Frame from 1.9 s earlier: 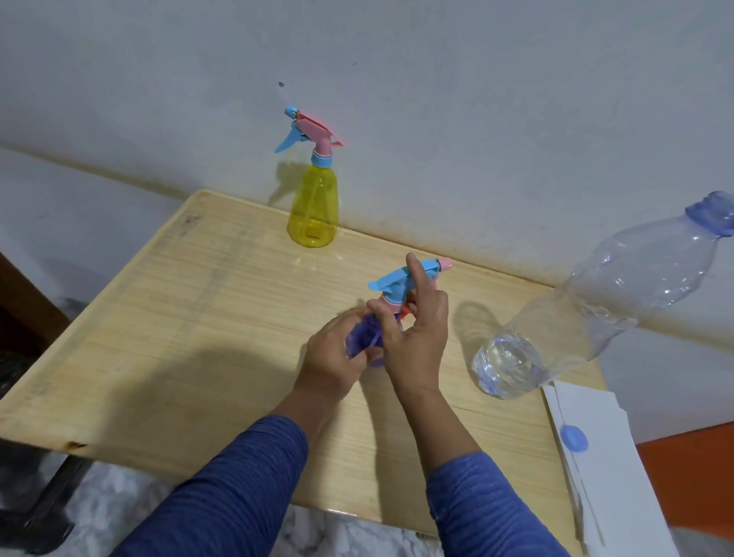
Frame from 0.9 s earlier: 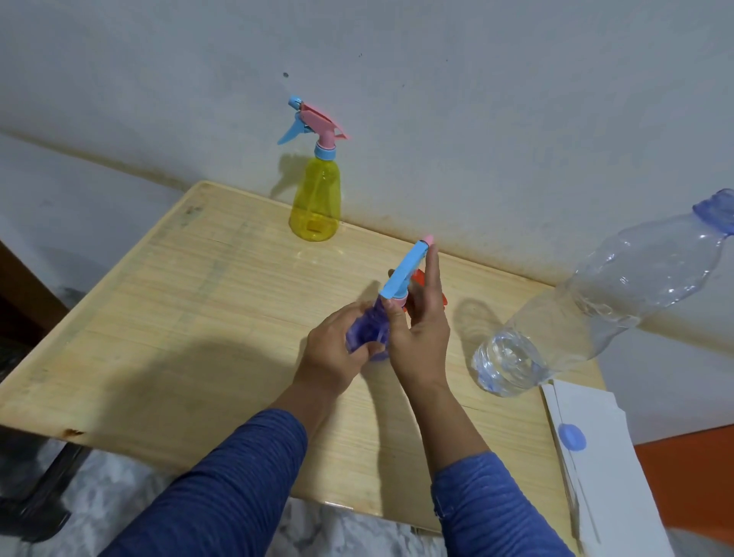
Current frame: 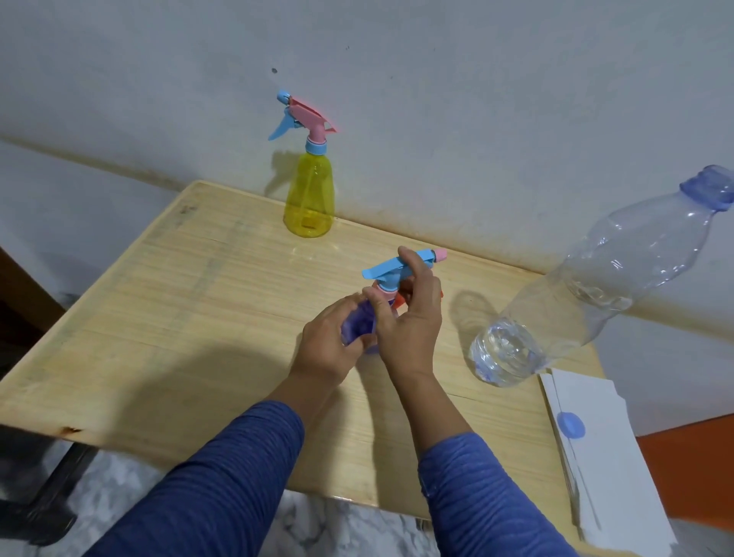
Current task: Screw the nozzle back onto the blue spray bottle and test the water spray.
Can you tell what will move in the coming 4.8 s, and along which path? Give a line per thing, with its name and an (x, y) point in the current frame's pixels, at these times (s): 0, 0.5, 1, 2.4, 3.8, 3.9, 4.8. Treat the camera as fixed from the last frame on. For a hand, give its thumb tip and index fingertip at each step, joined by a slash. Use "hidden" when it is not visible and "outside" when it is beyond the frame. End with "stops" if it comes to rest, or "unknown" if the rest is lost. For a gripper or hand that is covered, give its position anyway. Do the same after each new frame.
blue-purple spray bottle: (360, 324) (362, 323) (361, 323) (414, 367) (403, 375) (391, 365) (392, 212)
blue spray nozzle with pink trigger: (395, 269) (396, 268) (396, 269) (364, 277) (383, 280) (396, 266) (421, 114)
left hand: (372, 336)/(370, 294) (376, 337)/(370, 294) (377, 337)/(365, 295) (278, 355)/(217, 320) (277, 357)/(217, 320) (291, 351)/(239, 317) (414, 252)/(367, 195)
right hand: (372, 289)/(398, 248) (375, 292)/(403, 236) (378, 289)/(418, 240) (349, 308)/(349, 304) (354, 294)/(344, 276) (361, 282)/(354, 259) (402, 188)/(410, 155)

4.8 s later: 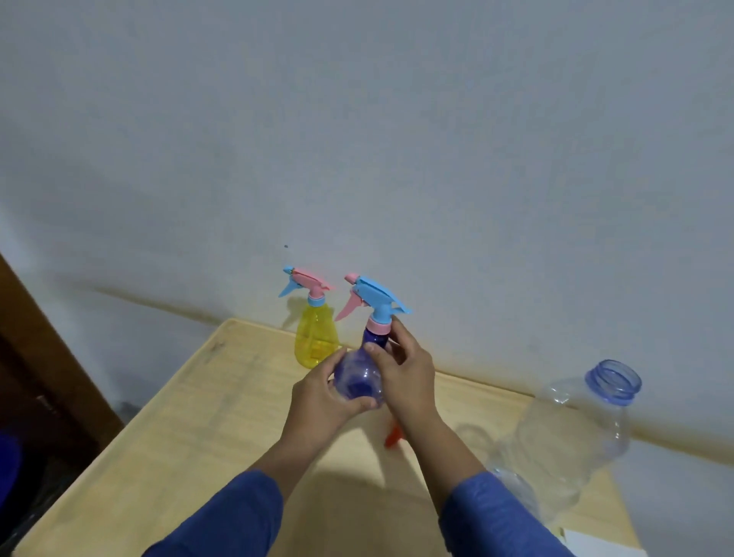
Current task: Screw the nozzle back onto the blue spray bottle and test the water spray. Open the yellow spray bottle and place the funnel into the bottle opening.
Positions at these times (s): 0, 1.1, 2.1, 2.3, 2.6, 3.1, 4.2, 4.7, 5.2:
blue-purple spray bottle: (360, 370) (372, 357) (377, 359) stops
blue spray nozzle with pink trigger: (374, 297) (380, 310) stops
yellow spray bottle: (317, 336) (317, 336) (317, 336) (317, 336) (317, 336) (315, 332) (325, 487) stops
pink spray nozzle with blue trigger: (309, 281) (309, 281) (309, 281) (309, 281) (309, 281) (309, 281) (330, 432) (307, 442) (304, 444)
left hand: (383, 404)/(347, 348) (375, 377)/(369, 341) (329, 376)/(315, 363) (295, 360)/(286, 354) (290, 337)/(281, 328) (303, 343)/(314, 317) (324, 528)/(313, 454) (323, 525)/(314, 454) (327, 521)/(313, 453)
right hand: (370, 348)/(376, 319) (380, 343)/(386, 322) (367, 363)/(375, 363) (347, 360)/(358, 360) (316, 345)/(336, 329) (299, 328)/(324, 302) (314, 506)/(339, 443) (328, 470)/(340, 428) (312, 463)/(333, 422)

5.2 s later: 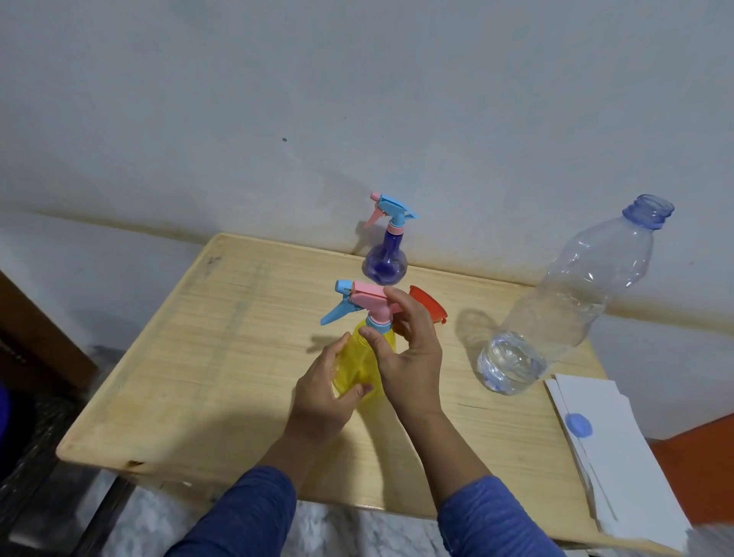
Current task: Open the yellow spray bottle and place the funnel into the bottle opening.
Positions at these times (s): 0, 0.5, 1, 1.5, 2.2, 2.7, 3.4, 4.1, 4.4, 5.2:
pink spray nozzle with blue trigger: (369, 299) (373, 306) (382, 308) (382, 307) (385, 307) (380, 304) (370, 170) (435, 308) (436, 352) (437, 355)
left hand: (371, 384)/(347, 333) (368, 381)/(349, 347) (369, 386)/(352, 334) (373, 384)/(356, 336) (372, 384)/(355, 334) (373, 383)/(352, 336) (376, 385)/(355, 335) (376, 385)/(352, 335) (372, 383)/(352, 335) (385, 380)/(351, 331)
right hand: (363, 328)/(388, 282) (362, 328)/(383, 284) (376, 330)/(383, 282) (369, 332)/(395, 270) (378, 329)/(382, 273) (372, 326)/(389, 264) (371, 208)/(399, 140) (435, 324)/(455, 295) (434, 367)/(453, 341) (437, 304)/(446, 292)

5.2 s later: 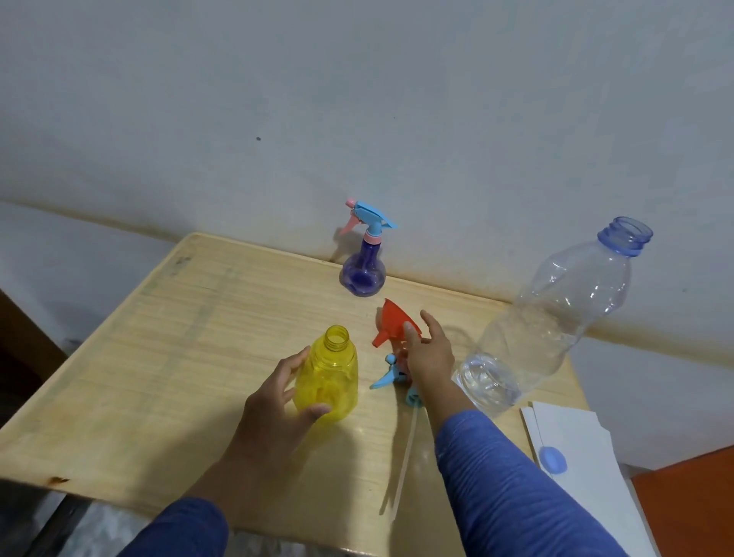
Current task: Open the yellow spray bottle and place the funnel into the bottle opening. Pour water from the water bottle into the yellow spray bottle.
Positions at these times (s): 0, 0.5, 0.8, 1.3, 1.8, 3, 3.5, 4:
red plastic funnel: (396, 323) (391, 284) (375, 271) (337, 317) (335, 321) (341, 317) stops
large clear plastic water bottle: (550, 319) (550, 319) (550, 319) (550, 319) (550, 319) (542, 318) (475, 333) (501, 355)
right hand: (410, 321)/(421, 308) (404, 301)/(402, 289) (401, 288)/(403, 269) (373, 334)/(365, 314) (363, 345)/(361, 315) (494, 325)/(612, 281) (450, 345)/(493, 251) (479, 380)/(439, 289)

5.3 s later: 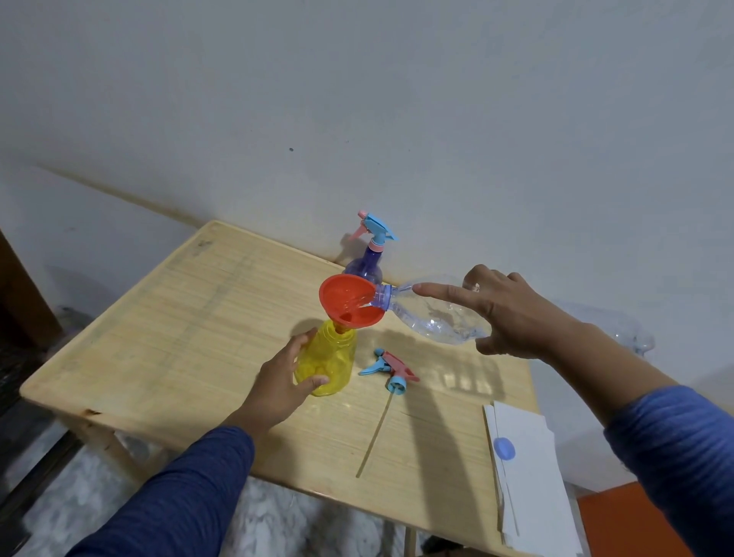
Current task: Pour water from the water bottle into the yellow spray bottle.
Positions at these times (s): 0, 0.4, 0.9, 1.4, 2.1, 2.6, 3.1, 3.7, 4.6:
large clear plastic water bottle: (505, 318) (486, 324) (487, 344) (507, 346) stops
right hand: (464, 333)/(423, 275) (460, 338)/(427, 272) (461, 348)/(523, 279) (473, 344)/(581, 316) (428, 318)/(445, 294) (362, 323)/(360, 312) (369, 316)/(367, 304) (374, 311)/(371, 299) (376, 318)/(373, 311)

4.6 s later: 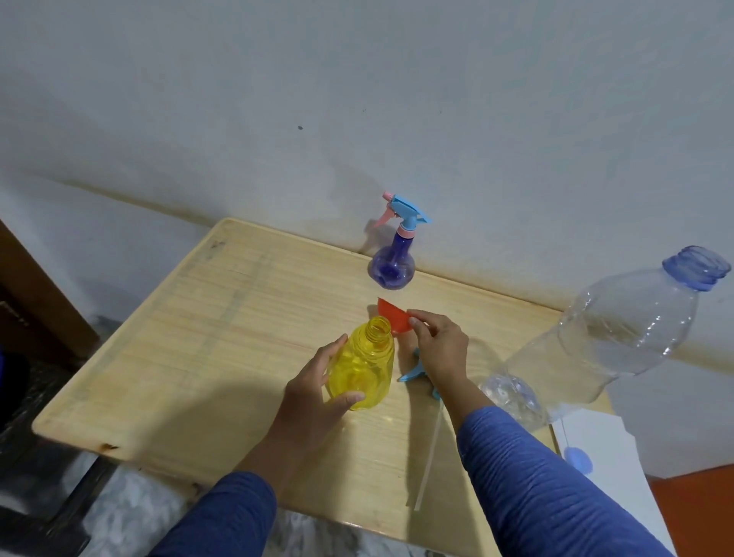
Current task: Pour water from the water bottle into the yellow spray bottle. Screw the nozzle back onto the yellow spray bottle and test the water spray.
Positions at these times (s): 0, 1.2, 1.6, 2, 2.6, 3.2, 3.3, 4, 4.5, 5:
pink spray nozzle with blue trigger: (415, 371) (450, 300) (526, 126) (423, 223) (368, 295) (366, 299) (366, 294) (388, 292) (395, 299) (395, 297)
red plastic funnel: (392, 316) (357, 327) stops
right hand: (414, 318)/(410, 309) (453, 324)/(464, 307) (502, 179)/(550, 148) (415, 261)/(453, 232) (367, 327)/(390, 272) (373, 332)/(382, 283) (364, 333)/(379, 281) (365, 331)/(387, 286) (370, 332)/(385, 295) (372, 331)/(382, 293)

